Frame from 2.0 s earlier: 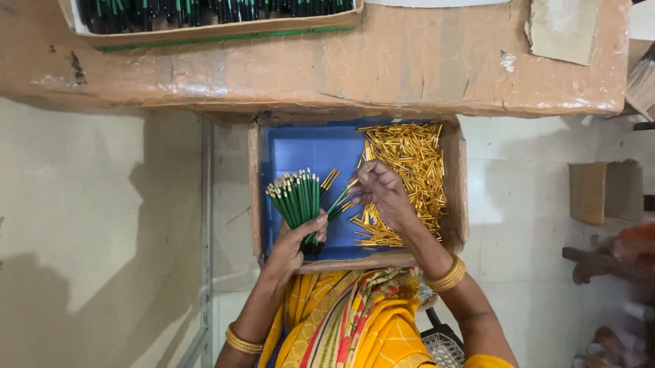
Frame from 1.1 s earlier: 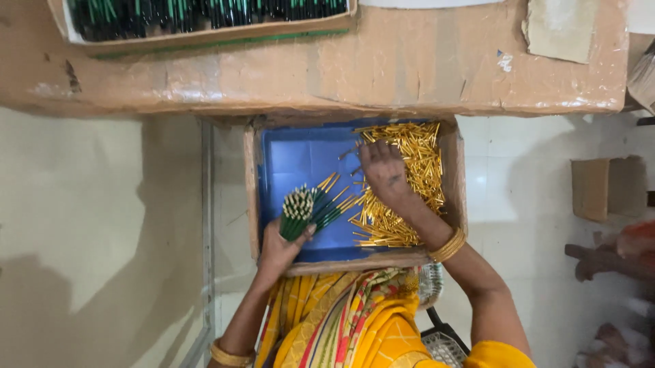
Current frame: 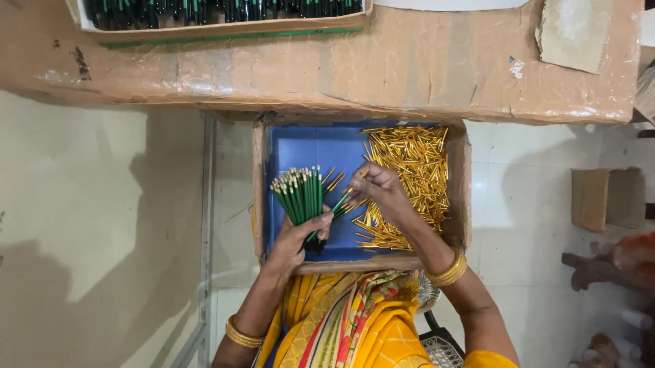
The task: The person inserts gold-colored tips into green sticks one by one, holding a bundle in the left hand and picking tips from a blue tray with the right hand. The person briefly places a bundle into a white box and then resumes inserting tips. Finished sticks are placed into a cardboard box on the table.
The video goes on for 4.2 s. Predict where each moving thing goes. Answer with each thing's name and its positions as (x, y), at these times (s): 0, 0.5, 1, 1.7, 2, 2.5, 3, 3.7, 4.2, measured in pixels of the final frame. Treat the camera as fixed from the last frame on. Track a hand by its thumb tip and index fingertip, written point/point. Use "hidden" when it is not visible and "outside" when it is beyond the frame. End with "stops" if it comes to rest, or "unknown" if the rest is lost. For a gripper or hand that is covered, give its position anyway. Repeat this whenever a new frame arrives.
bundle of green sticks: (302, 201) (299, 211) (302, 205) (299, 212) (300, 205) (323, 219) (308, 208) (312, 196) (309, 201)
green stick with black end: hidden hidden hidden hidden (336, 210) (291, 192) stops
gold metal tip: hidden hidden hidden (359, 177) (357, 181) (304, 161) stops
left hand: (328, 216)/(327, 213) (315, 226)/(309, 224) (327, 219)/(327, 212) (316, 226)/(312, 222) (325, 220)/(324, 212) (324, 229)/(322, 212) (325, 227)/(321, 225) (337, 213)/(335, 209) (334, 216)/(330, 211)
right hand: (357, 178)/(355, 181) (375, 182)/(363, 171) (365, 175)/(361, 175) (367, 183)/(364, 178) (366, 175)/(362, 175) (357, 188)/(355, 194) (383, 163)/(390, 158) (379, 171)/(374, 173) (367, 178)/(366, 182)

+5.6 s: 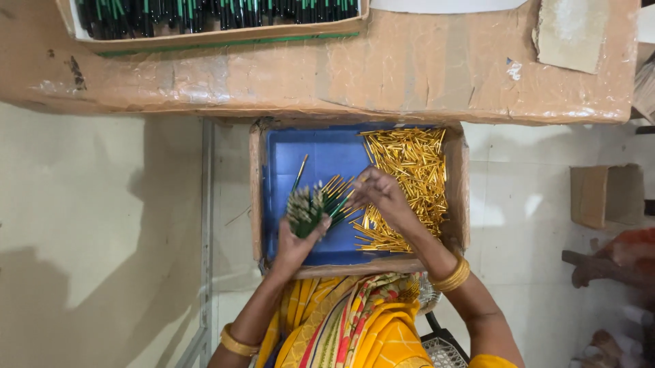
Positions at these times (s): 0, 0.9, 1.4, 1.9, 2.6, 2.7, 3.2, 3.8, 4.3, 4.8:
bundle of green sticks: (304, 214) (300, 206) (328, 230) (292, 209) (314, 217) (305, 217) (300, 215) (303, 202) (302, 205) (315, 214)
left hand: (325, 221)/(323, 215) (325, 218)/(325, 211) (326, 235)/(320, 216) (318, 220)/(315, 206) (313, 225)/(308, 211) (313, 225)/(305, 217) (317, 229)/(313, 221) (323, 215)/(326, 208) (326, 221)/(326, 213) (316, 222)/(310, 215)
right hand: (359, 180)/(357, 183) (366, 170)/(363, 170) (352, 182)/(351, 185) (361, 152)/(362, 144) (343, 176)/(348, 182) (347, 165)/(354, 161) (364, 157)/(365, 156) (359, 167)/(355, 168) (363, 176)/(364, 179) (347, 178)/(348, 176)

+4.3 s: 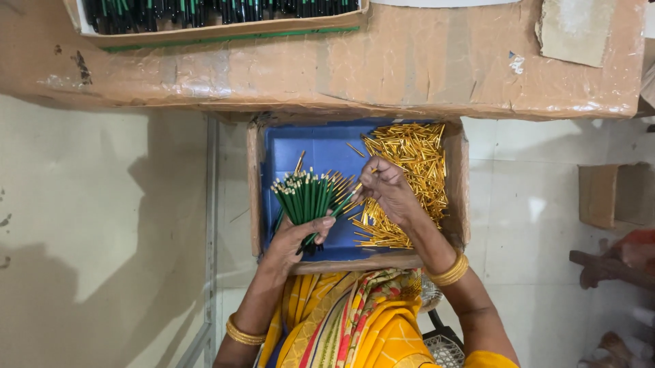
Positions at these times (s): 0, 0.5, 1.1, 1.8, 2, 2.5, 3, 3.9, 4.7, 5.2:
bundle of green sticks: (304, 204) (317, 213) (301, 201) (298, 213) (298, 209) (308, 201) (312, 203) (300, 201) (328, 212) (314, 220)
left hand: (328, 220)/(328, 212) (318, 221)/(312, 214) (324, 212)/(325, 207) (314, 227)/(310, 225) (318, 222)/(317, 219) (331, 213)/(333, 206) (336, 216)/(336, 210) (324, 211)/(324, 204) (318, 224)/(318, 199) (307, 237)/(298, 215)
right hand: (365, 174)/(366, 177) (349, 176)/(350, 175) (360, 168)/(359, 170) (373, 153)/(372, 142) (372, 148)/(372, 142) (371, 173)/(371, 174) (370, 179)/(369, 181) (369, 153)/(369, 149) (376, 160)/(375, 154) (358, 144)/(357, 137)

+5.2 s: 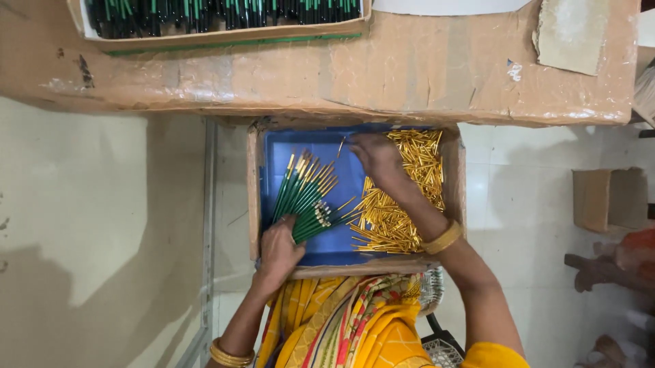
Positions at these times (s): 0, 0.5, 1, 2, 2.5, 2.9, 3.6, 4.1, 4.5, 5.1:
bundle of green sticks: (311, 221) (286, 201) (291, 203) (261, 228) (280, 206) (300, 205) (294, 212) (305, 205) (303, 213) (305, 205)
left hand: (303, 237)/(295, 216) (308, 215)/(307, 209) (314, 213)/(315, 207) (287, 226)/(286, 226) (306, 212)/(306, 202) (325, 216)/(327, 209) (313, 222)/(310, 218) (331, 217)/(332, 213) (315, 227)/(309, 220) (328, 215)/(330, 210)
right hand: (355, 146)/(355, 139) (350, 155)/(343, 145) (349, 169)/(348, 172) (306, 189)/(300, 186) (335, 171)/(334, 168) (365, 168)/(365, 171) (365, 147)/(363, 139) (359, 180)/(358, 186) (368, 165)/(365, 155) (367, 173)/(366, 176)

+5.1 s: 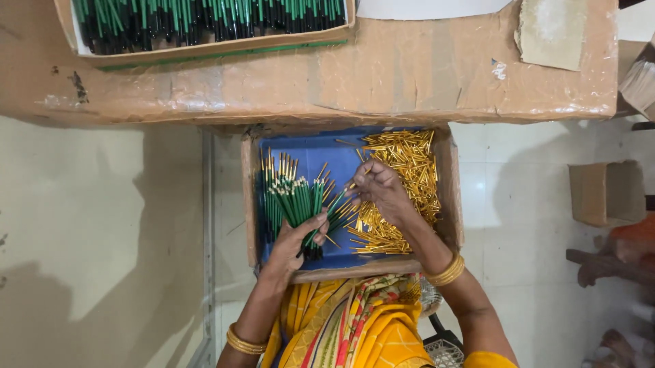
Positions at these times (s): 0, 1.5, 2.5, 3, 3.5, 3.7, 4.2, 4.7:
bundle of green sticks: (299, 209) (331, 248) (293, 216) (309, 213) (321, 219) (298, 208) (289, 213) (316, 227)
left hand: (322, 217)/(324, 212) (315, 262)/(321, 242) (319, 227)/(320, 217) (304, 221)/(300, 202) (316, 235)/(311, 219) (305, 222)/(297, 211) (315, 221)/(318, 212) (308, 233)/(305, 213)
right hand: (358, 174)/(357, 177) (340, 154)/(343, 149) (355, 178)/(351, 181) (347, 177)/(342, 175) (366, 191)/(356, 179) (363, 177)/(359, 173) (355, 177)/(353, 179) (333, 191)/(332, 188)

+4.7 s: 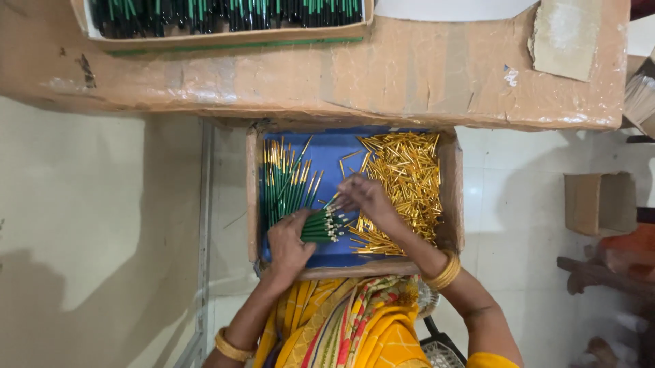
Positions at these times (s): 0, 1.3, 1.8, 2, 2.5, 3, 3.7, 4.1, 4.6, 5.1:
bundle of green sticks: (322, 226) (313, 228) (295, 212) (299, 209) (299, 218) (296, 209) (295, 223) (291, 217) (309, 208) (314, 212)
green stick with black end: hidden hidden hidden hidden hidden (327, 214) (329, 230) (329, 230) hidden hidden
gold metal tip: hidden hidden (348, 181) (355, 189) (339, 199) (339, 199) (339, 199) (339, 199) hidden hidden
gold metal tip: hidden hidden hidden hidden hidden (353, 184) (351, 216) (351, 216) (351, 216) hidden
gold metal tip: hidden hidden hidden hidden hidden hidden hidden hidden (365, 181) (369, 195)
left hand: (314, 231)/(312, 211) (312, 238)/(307, 219) (319, 221)/(316, 210) (324, 219)/(326, 212) (316, 224)/(313, 221) (320, 216)/(324, 208) (311, 230)/(306, 223) (311, 227)/(312, 219) (330, 216)/(334, 210) (333, 220)/(338, 217)
right hand: (341, 190)/(340, 187) (335, 186)/(343, 186) (349, 176)/(347, 175) (357, 178)/(356, 180) (349, 168)/(352, 155) (359, 174)/(356, 175) (363, 158)/(365, 149) (372, 168)/(374, 154) (375, 169)/(372, 173) (379, 175)/(375, 179)

